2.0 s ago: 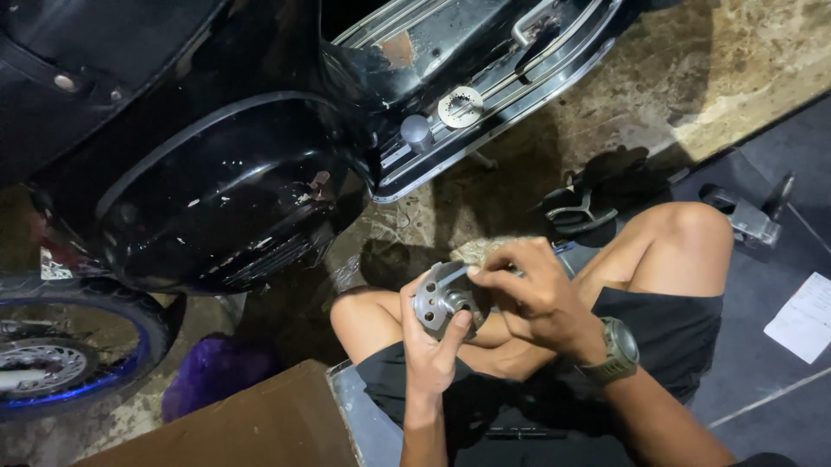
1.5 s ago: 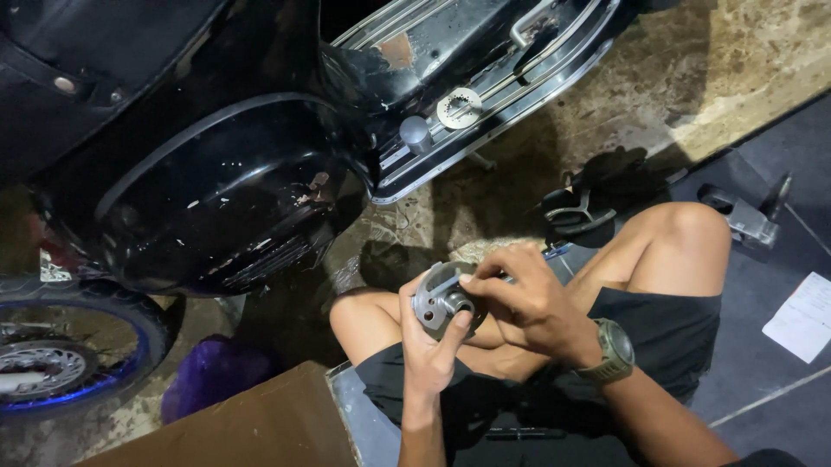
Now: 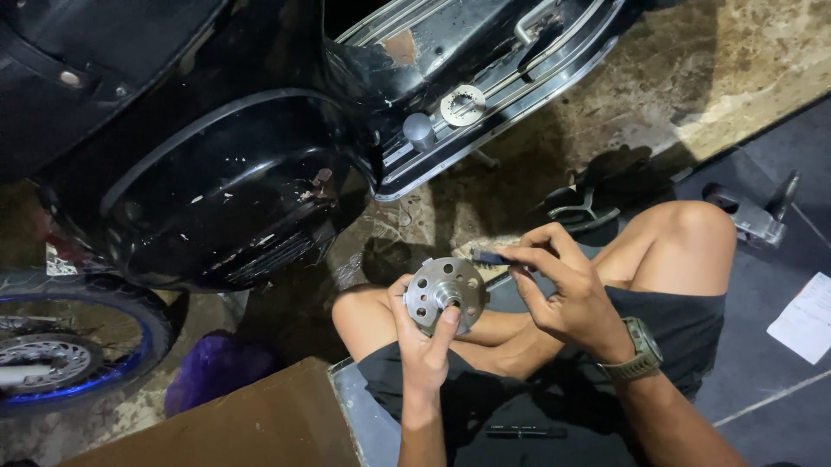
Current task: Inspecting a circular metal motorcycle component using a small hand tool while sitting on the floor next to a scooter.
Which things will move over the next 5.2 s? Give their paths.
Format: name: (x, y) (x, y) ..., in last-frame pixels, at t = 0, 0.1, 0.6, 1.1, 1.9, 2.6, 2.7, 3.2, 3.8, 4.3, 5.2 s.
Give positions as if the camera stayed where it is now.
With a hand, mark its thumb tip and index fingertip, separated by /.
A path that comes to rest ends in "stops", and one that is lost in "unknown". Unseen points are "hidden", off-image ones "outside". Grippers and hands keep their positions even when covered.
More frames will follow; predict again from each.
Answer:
round perforated metal hub: (444, 297) (443, 297) (434, 288) (435, 286) (452, 293) (440, 284) (448, 291) (445, 291) (435, 289) (433, 285) (436, 280)
small dark blue brush: (493, 258) (489, 262) (474, 290) (469, 291) (466, 276) (470, 281) (466, 275) (465, 271) (466, 287) stops
left hand: (453, 313)/(419, 276) (451, 312)/(415, 278) (441, 303)/(410, 272) (450, 301)/(413, 270) (466, 306)/(444, 276) (451, 303)/(426, 275) (460, 305)/(438, 280) (452, 303)/(437, 278) (451, 304)/(415, 270) (445, 303)/(419, 271) (447, 298)/(428, 265)
right hand: (518, 276)/(502, 253) (525, 283)/(497, 257) (512, 308)/(491, 285) (503, 312)/(486, 291) (500, 293)/(481, 277) (501, 303)/(482, 282) (498, 292)/(479, 274) (498, 290)/(478, 270) (497, 306)/(480, 285) (499, 308)/(482, 289) (492, 307)/(490, 293)

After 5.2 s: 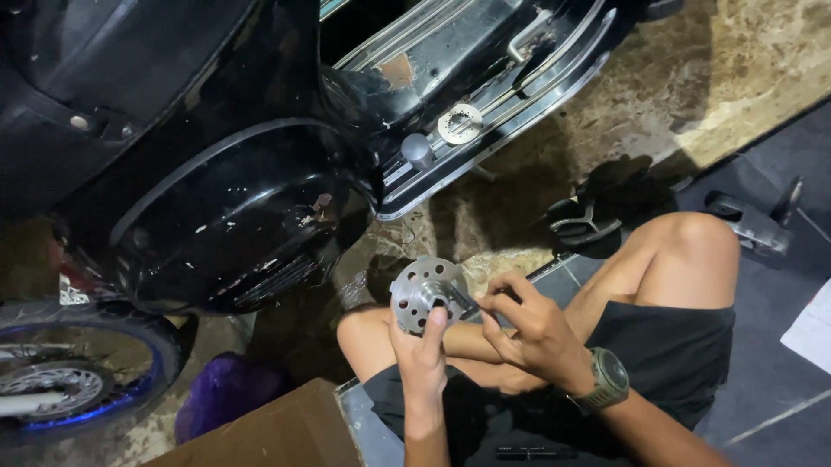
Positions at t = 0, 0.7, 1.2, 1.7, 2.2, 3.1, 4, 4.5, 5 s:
small dark blue brush: (464, 301) (469, 290) (468, 291) (469, 282) (468, 274) (461, 276) (459, 290) (455, 280) (463, 279)
left hand: (441, 312)/(422, 279) (437, 312)/(428, 288) (437, 311)/(421, 279) (445, 315)/(431, 287) (455, 321)/(438, 293) (453, 321)/(426, 291) (442, 320)/(417, 296) (458, 322)/(432, 298) (454, 321)/(420, 296)
right hand: (486, 319)/(483, 306) (486, 312)/(487, 304) (486, 316)/(487, 311) (485, 305)/(486, 300) (485, 293)/(488, 291) (477, 299)/(479, 293) (478, 312)/(481, 306) (475, 302)/(478, 298) (484, 299)/(487, 295)

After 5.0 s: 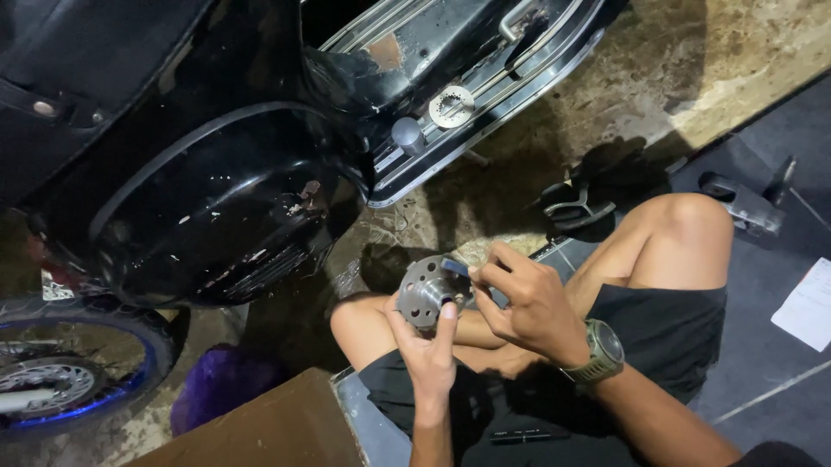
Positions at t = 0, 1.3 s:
left hand: (450, 311)/(415, 286) (473, 314)/(438, 287)

